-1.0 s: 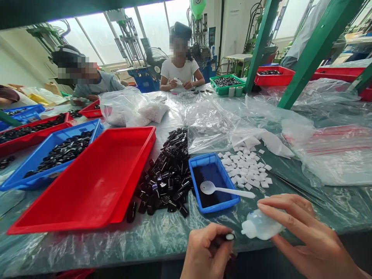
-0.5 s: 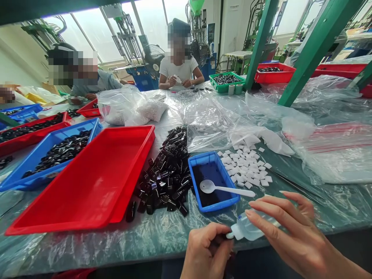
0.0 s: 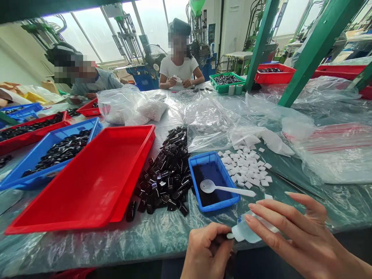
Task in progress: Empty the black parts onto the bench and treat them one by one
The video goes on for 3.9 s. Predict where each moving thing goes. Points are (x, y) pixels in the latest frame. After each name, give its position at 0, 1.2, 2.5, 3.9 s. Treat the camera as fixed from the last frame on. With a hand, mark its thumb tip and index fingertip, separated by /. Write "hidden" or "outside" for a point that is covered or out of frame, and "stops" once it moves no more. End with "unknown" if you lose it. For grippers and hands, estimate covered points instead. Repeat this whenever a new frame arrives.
right hand: (283, 236)/(247, 224) (276, 234)/(244, 226) (291, 241)/(242, 236) (270, 229)/(245, 230)

